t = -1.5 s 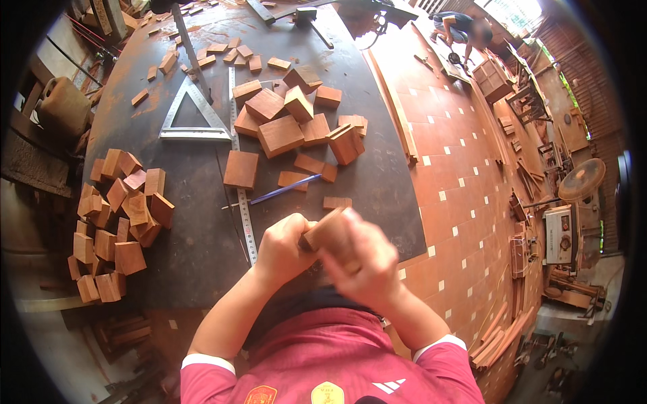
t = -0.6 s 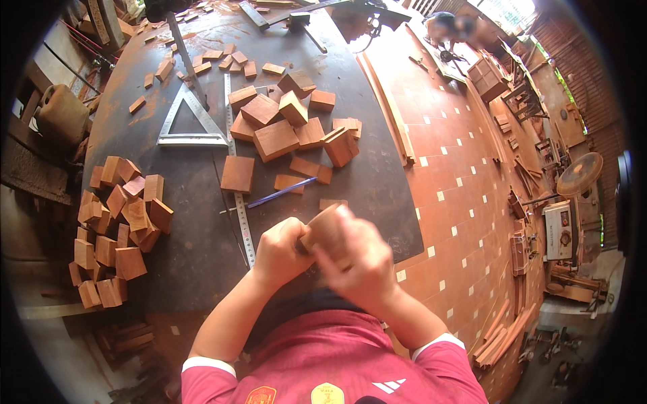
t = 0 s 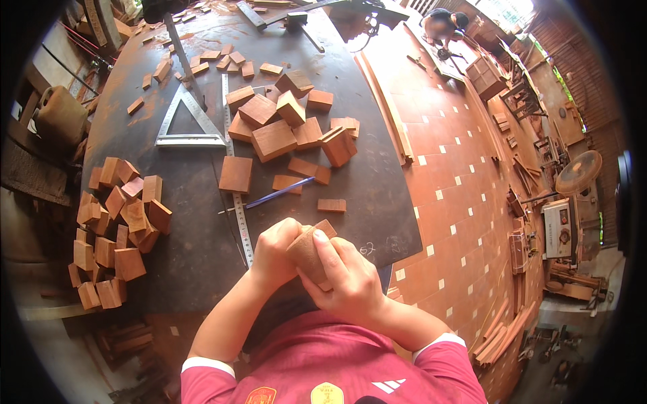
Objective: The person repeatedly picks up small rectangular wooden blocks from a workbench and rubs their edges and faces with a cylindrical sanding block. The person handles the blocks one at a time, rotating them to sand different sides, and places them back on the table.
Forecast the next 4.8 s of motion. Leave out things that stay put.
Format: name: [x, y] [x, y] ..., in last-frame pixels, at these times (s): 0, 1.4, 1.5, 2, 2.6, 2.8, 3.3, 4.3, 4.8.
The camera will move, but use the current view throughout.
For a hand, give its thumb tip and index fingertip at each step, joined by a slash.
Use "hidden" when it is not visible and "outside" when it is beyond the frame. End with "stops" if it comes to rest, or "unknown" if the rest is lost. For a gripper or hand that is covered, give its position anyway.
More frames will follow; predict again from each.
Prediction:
cylindrical sanding block: [311, 257] [347, 240] [359, 232] [364, 232] [351, 232] [348, 230] [348, 222] [325, 213] [327, 209]
rectangular wooden block: [321, 230] [313, 238] [315, 236] [310, 236] [308, 231] [306, 235] [301, 226] [305, 233] [306, 234]
left hand: [318, 244]/[303, 237] [321, 244]/[306, 237] [322, 242]/[307, 235] [324, 249]/[309, 225] [316, 244]/[302, 223] [317, 258]/[311, 216] [322, 257]/[294, 185] [306, 256]/[301, 204] [308, 257]/[302, 203]
right hand: [309, 259]/[325, 220] [331, 256]/[357, 217] [342, 244]/[372, 206] [349, 252]/[365, 214] [334, 251]/[353, 216] [333, 245]/[352, 213] [337, 237]/[354, 204] [328, 232]/[327, 195] [329, 228]/[327, 189]

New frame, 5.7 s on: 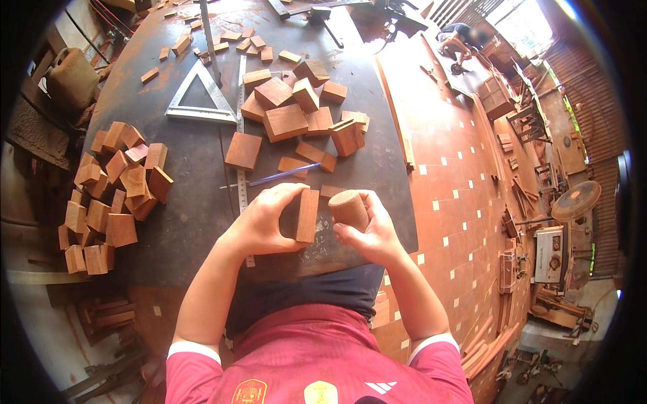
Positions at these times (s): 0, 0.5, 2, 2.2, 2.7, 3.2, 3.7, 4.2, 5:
cylindrical sanding block: [349, 210] [336, 210] [327, 242] [333, 205] [333, 204] [331, 238] [335, 204] [339, 196] [330, 221]
left hand: [303, 241]/[305, 187] [305, 242]/[306, 187] [304, 245]/[312, 192] [306, 245]/[316, 190] [308, 246]/[314, 191] [309, 246]/[317, 190] stops
right hand: [335, 228]/[346, 191] [328, 231]/[338, 190] [328, 256]/[322, 213] [330, 231]/[331, 183] [332, 227]/[333, 179] [333, 255]/[326, 212] [337, 225]/[335, 181] [337, 217]/[334, 172] [335, 239]/[329, 197]

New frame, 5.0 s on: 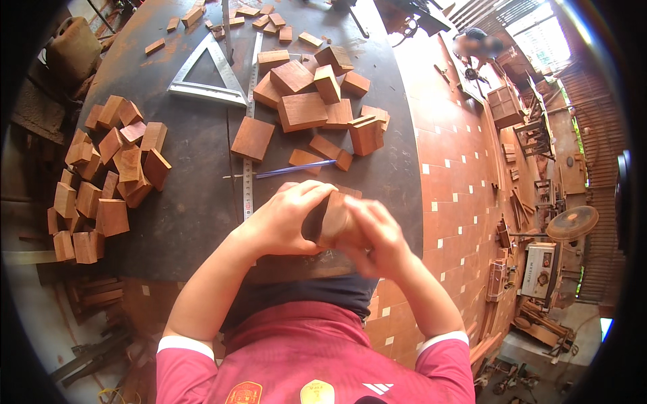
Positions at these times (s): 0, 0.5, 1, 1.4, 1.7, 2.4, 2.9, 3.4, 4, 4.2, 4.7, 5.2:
cylindrical sanding block: [342, 224] [362, 218] [344, 252] [350, 240] [341, 251] [351, 207] [375, 226] [350, 243] [327, 253] [332, 232] [331, 233] [386, 227]
rectangular wooden block: [321, 216] [320, 220] [326, 223] [326, 223] [326, 223] [319, 218] [329, 229] [326, 228] [327, 224] [315, 228] [316, 227] [320, 218]
right hand: [344, 243]/[344, 200] [353, 237]/[364, 186] [349, 260]/[348, 224] [353, 256]/[355, 218] [346, 267]/[344, 230] [342, 227]/[361, 183] [361, 245]/[385, 200] [348, 257]/[350, 219] [338, 269]/[318, 236] [340, 252]/[322, 215] [341, 248]/[329, 213] [372, 241]/[397, 202]

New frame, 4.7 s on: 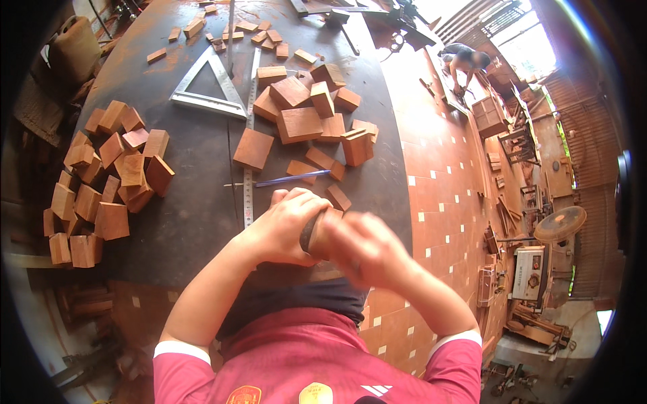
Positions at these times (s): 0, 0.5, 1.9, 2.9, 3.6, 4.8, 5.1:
cylindrical sanding block: [328, 237] [377, 231] [353, 231] [369, 250] [364, 255] [335, 244] [334, 256]
rectangular wooden block: [311, 233] [315, 225] [305, 241] [311, 230] [312, 241] [309, 259] [308, 258]
left hand: [317, 258]/[330, 206] [319, 258]/[320, 194] [311, 268]/[327, 209] [304, 257]/[324, 217] [305, 273]/[318, 203] [305, 274]/[330, 223] [311, 275]/[332, 228]
right hand: [337, 252]/[325, 218] [365, 245]/[387, 208] [339, 248]/[368, 211] [354, 264]/[384, 231] [348, 271]/[379, 233] [331, 264]/[346, 228] [334, 273]/[345, 239]

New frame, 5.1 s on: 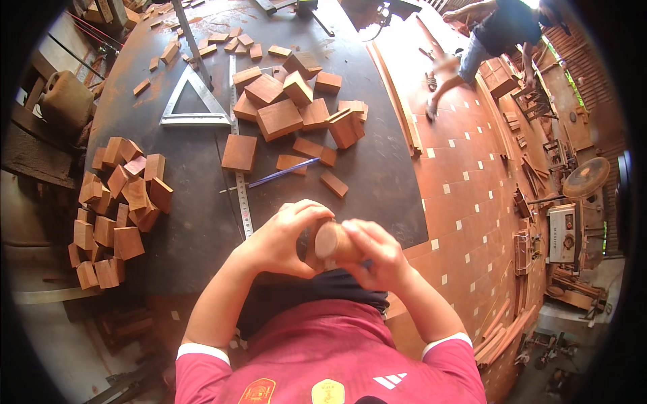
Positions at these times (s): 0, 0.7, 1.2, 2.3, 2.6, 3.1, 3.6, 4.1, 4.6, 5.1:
cylindrical sanding block: [337, 244] [345, 227] [333, 269] [349, 232] [342, 244] [387, 242] [342, 226] [319, 219] [321, 217] [327, 221]
rectangular wooden block: [312, 249] [317, 250] [324, 238] [323, 252] [317, 247] [318, 223] [305, 209] stops
left hand: [318, 266]/[331, 216] [313, 265]/[332, 216] [320, 266]/[338, 218] [322, 271]/[339, 218] [321, 267]/[337, 216] [326, 228]/[308, 192] [321, 230]/[304, 183] [317, 226]/[308, 191] stops
right hand: [341, 262]/[343, 226] [342, 246]/[353, 211] [344, 281]/[331, 257] [343, 268]/[342, 229] [347, 261]/[344, 224] [373, 258]/[394, 219] [336, 248]/[350, 201] [324, 239]/[324, 191] [323, 238]/[323, 189] [328, 241]/[327, 191]

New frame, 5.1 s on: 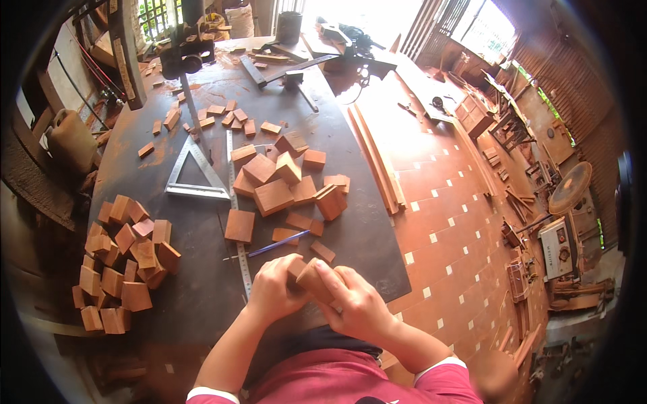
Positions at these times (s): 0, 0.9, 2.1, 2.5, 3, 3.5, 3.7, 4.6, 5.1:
cylindrical sanding block: [317, 283] [307, 279] [302, 267] [311, 277] [311, 272] [390, 290] [407, 290] [396, 293] [396, 295]
rectangular wooden block: [295, 272] [290, 270] hidden [296, 287] [300, 287] [265, 261] [191, 239] [182, 217] [215, 173]
left hand: [311, 286]/[300, 259] [308, 287]/[299, 260] [308, 283]/[302, 259] [310, 288]/[304, 259] [312, 291]/[303, 258] [284, 269]/[258, 239] [217, 242]/[180, 219] [194, 226]/[172, 199] [216, 203]/[199, 183]
right hand: [319, 300]/[316, 259] [310, 298]/[312, 261] [298, 287]/[302, 247] [309, 295]/[311, 253] [310, 290]/[313, 251] [380, 299]/[405, 273] [393, 301]/[417, 277] [386, 303]/[409, 278] [385, 305]/[407, 280]

